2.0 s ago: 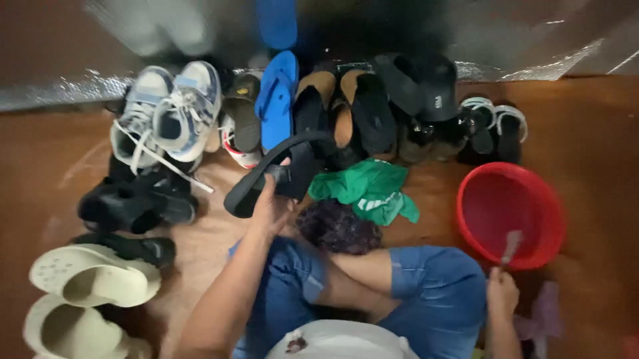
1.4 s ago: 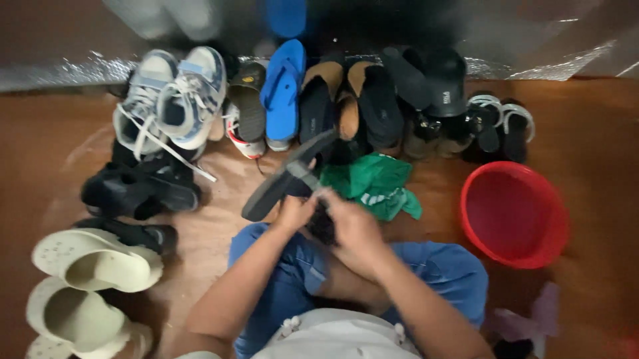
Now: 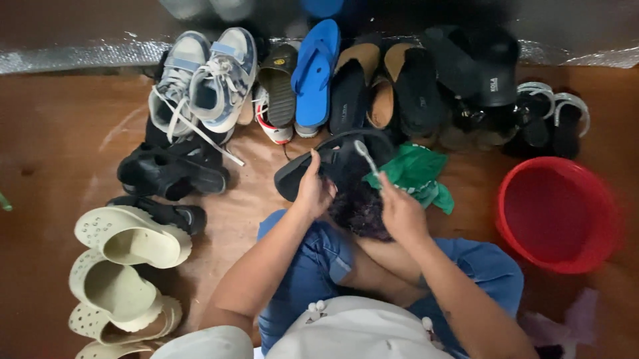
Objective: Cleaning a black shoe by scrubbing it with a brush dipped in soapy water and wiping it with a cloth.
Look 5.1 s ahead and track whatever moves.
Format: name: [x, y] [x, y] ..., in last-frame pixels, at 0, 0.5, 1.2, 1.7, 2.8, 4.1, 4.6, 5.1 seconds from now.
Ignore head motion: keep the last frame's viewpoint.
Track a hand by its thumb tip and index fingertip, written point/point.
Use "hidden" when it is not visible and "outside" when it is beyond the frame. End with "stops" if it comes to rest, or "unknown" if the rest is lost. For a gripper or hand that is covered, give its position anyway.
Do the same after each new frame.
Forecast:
black sandal: [334, 163] [327, 160] [330, 152] [333, 153] [326, 145] [343, 150] [343, 161] [353, 162]
white toothbrush: [370, 163] [360, 166] [348, 166] [344, 178] [362, 166] [397, 142] [386, 137] [353, 169]
left hand: [316, 138]/[320, 156] [311, 144]/[332, 149] [310, 141]/[321, 142] [320, 143]/[323, 158] [308, 145]/[318, 149] [321, 153]/[327, 176] [371, 209]/[364, 179] [320, 146]/[345, 149]
right hand: [385, 197]/[380, 174] [379, 194]/[369, 182] [370, 201]/[361, 179] [363, 207]/[356, 186] [372, 202]/[369, 183] [380, 171]/[394, 154] [372, 172]/[393, 177] [374, 197]/[369, 175]

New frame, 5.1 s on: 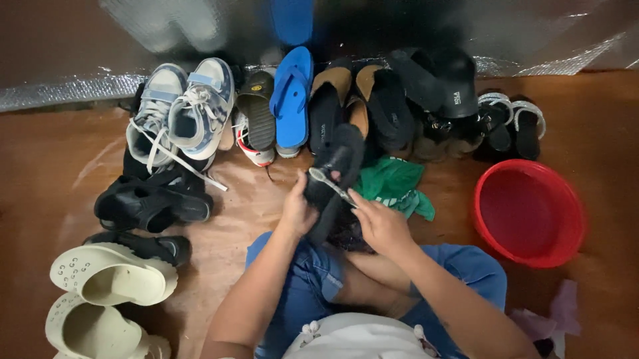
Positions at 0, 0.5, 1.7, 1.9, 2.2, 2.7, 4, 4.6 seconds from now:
black sandal: [334, 179] [332, 178] [321, 174] [320, 174] [321, 172] [324, 174] [321, 193] [313, 203]
white toothbrush: [334, 186] [333, 185] [331, 193] [330, 192] [351, 161] [348, 169] [375, 187] [364, 214]
left hand: [301, 167]/[325, 167] [297, 167]/[331, 166] [275, 167]/[312, 160] [277, 167]/[314, 162] [279, 167]/[319, 162] [297, 163]/[324, 160] [338, 210]/[345, 196] [328, 208]/[311, 212]
right hand: [356, 212]/[350, 191] [355, 213]/[349, 193] [358, 214]/[352, 200] [357, 213]/[350, 198] [367, 191]/[365, 174] [363, 198]/[363, 195] [389, 200]/[389, 191] [380, 229]/[376, 222]

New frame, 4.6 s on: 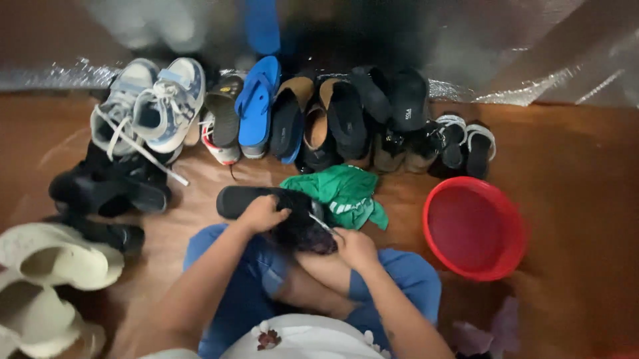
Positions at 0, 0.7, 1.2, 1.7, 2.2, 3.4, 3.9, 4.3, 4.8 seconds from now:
black sandal: [275, 207] [273, 185] [243, 129] [235, 118] [277, 148] [288, 165] [286, 164] [289, 167] [316, 181]
white toothbrush: [323, 223] [333, 206] [319, 187] [321, 183] [305, 173] [318, 165] [329, 168] [339, 174] [349, 171]
left hand: [288, 214]/[272, 216] [291, 201]/[282, 203] [268, 165]/[253, 169] [256, 151]/[237, 160] [256, 157]/[257, 160] [247, 153]/[267, 154] [248, 149]/[268, 150] [257, 155]/[270, 156] [291, 179]/[298, 188]
right hand: [336, 238]/[333, 232] [349, 224]/[346, 215] [340, 211]/[332, 196] [340, 209]/[340, 208] [324, 208]/[319, 185] [341, 189]/[335, 169] [351, 187]/[347, 173] [356, 196]/[353, 181] [326, 193]/[345, 182]

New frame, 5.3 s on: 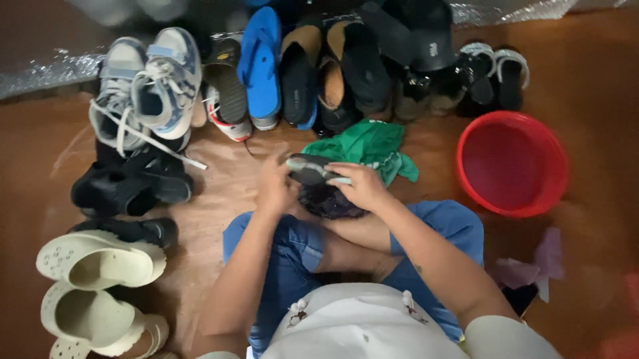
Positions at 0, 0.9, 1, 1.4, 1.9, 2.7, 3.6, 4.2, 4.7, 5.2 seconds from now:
black sandal: [313, 172] [308, 166] [307, 164] [296, 154] [292, 146] [305, 171] stops
white toothbrush: [319, 171] [495, 169] [477, 176] [475, 167] [469, 166] [337, 160] [329, 162] [321, 160] [334, 161] [324, 165]
left hand: [298, 184]/[296, 158] [278, 174]/[279, 156] [278, 174]/[278, 157] [264, 163]/[261, 148] [264, 164]/[256, 149] [283, 183]/[279, 167] [283, 183]/[277, 168] [289, 180]/[282, 166] stops
right hand: [332, 183]/[328, 169] [494, 189]/[496, 187] [483, 192]/[485, 190] [472, 183]/[479, 181] [464, 185]/[468, 182] [346, 185]/[347, 177] [340, 185]/[334, 171] [335, 184]/[330, 171] [346, 185]/[339, 181] [341, 190]/[333, 177]

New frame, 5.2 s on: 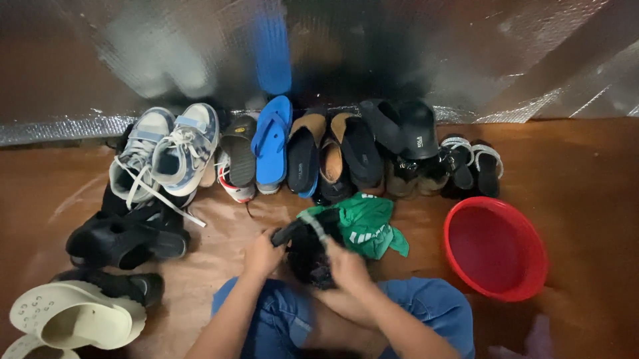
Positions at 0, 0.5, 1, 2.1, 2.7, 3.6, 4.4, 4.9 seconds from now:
black sandal: [306, 232] [305, 232] [305, 227] [308, 225] [305, 229] [303, 222] [299, 215] [298, 215]
white toothbrush: [319, 230] [332, 227] [315, 225] [345, 221] [335, 220] [325, 219] [340, 226] [318, 232]
left hand: [283, 244]/[281, 231] [285, 243]/[280, 229] [284, 240]/[280, 224] [283, 237]/[281, 224] [283, 238]/[279, 222] [282, 235]/[278, 220] [280, 217]/[267, 205] [276, 207]/[269, 212]
right hand: [333, 257]/[327, 243] [341, 251]/[335, 242] [331, 253]/[323, 238] [352, 241]/[349, 232] [343, 243]/[340, 238] [334, 244]/[331, 233] [348, 249]/[346, 241] [329, 258]/[326, 243]

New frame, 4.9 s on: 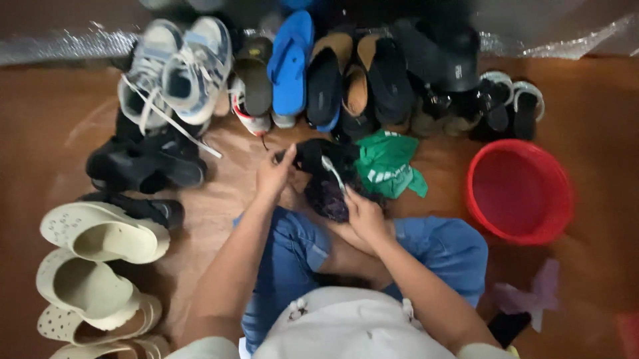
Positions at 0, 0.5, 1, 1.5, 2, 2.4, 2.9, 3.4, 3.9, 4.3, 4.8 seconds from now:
black sandal: [318, 158] [320, 169] [335, 173] [335, 174] [324, 178] [327, 178] [324, 180] [324, 175] [325, 176] [323, 174] [321, 169]
white toothbrush: [337, 177] [344, 172] [357, 182] [342, 196] [359, 188] [368, 182] [334, 189] [359, 175] [363, 179] [370, 177] [354, 187]
left hand: [295, 148]/[287, 153] [311, 179]/[302, 139] [330, 199]/[328, 185] [330, 197]/[329, 187] [309, 194]/[312, 166] [305, 204]/[308, 182] [302, 202]/[299, 189] [302, 197]/[301, 182] [301, 195]/[295, 179] [301, 194]/[295, 181] [301, 189]/[291, 180]
right hand: [348, 203]/[345, 189] [359, 198]/[357, 182] [376, 210]/[371, 195] [367, 220]/[358, 203] [374, 207]/[369, 199] [377, 203]/[375, 199] [348, 210]/[346, 203] [367, 195]/[367, 192] [369, 202]/[367, 198] [375, 193]/[374, 194] [366, 210]/[364, 201]

